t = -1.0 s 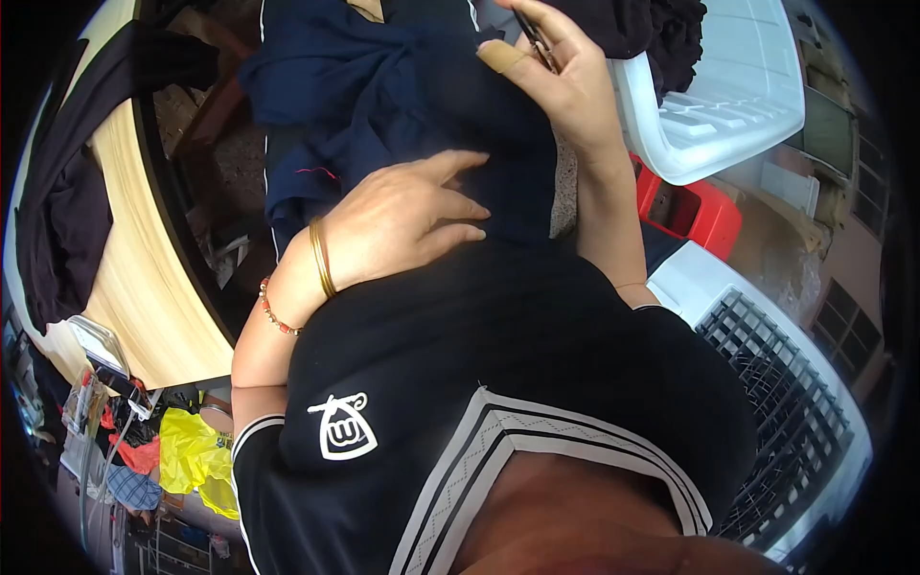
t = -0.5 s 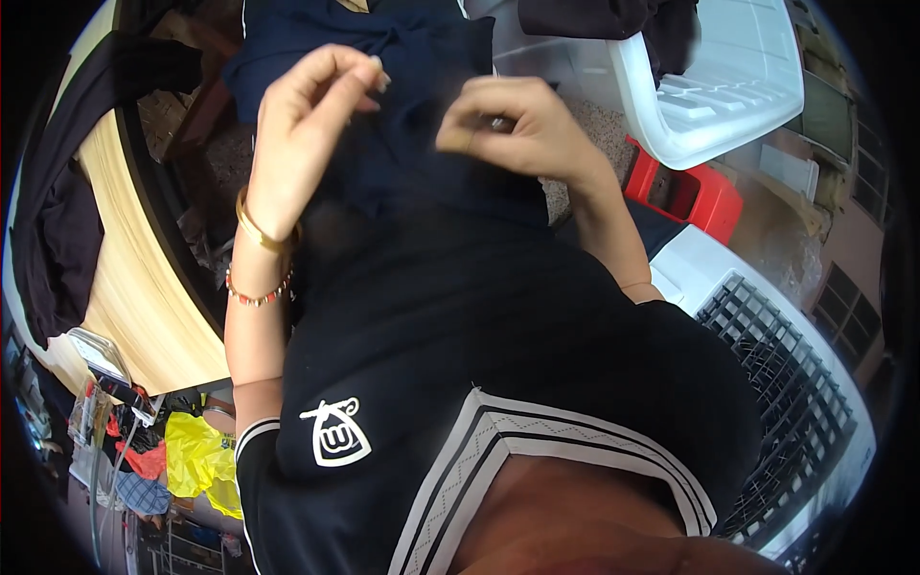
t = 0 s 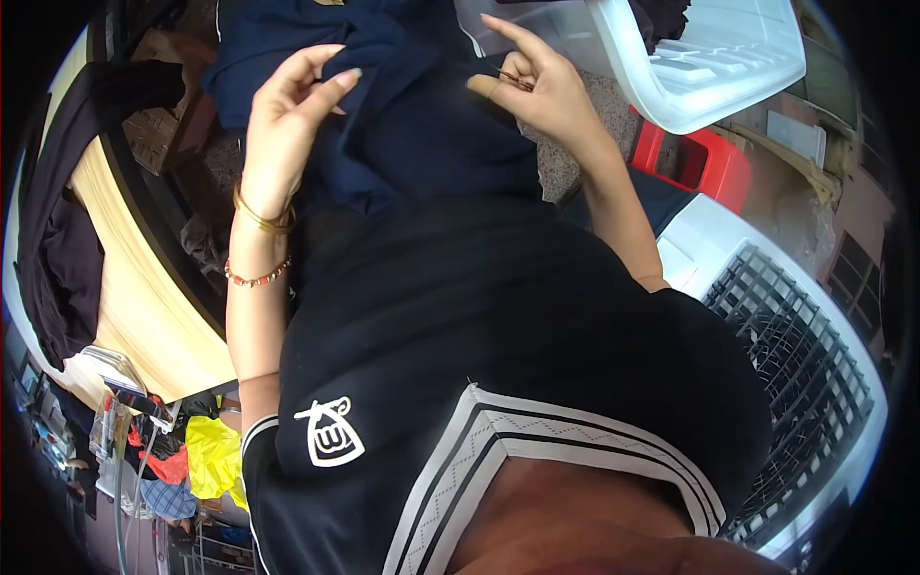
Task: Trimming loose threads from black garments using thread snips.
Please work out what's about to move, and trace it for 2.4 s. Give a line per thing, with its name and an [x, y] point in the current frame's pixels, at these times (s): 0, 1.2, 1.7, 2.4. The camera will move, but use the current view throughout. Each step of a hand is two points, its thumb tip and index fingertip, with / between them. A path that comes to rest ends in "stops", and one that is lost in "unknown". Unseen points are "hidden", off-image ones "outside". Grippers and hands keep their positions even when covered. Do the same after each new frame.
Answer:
dark navy garment: [388, 103] [320, 81] [345, 56] [343, 68]
black thread snips: [515, 81] [591, 25] [514, 50] [434, 35]
left hand: [350, 76]/[348, 50] [448, 61]/[486, 8] [365, 100]/[379, 71] [313, 54]/[319, 33]
right hand: [482, 81]/[478, 37] [547, 22]/[532, 21] [469, 77]/[458, 54] [408, 60]/[393, 6]

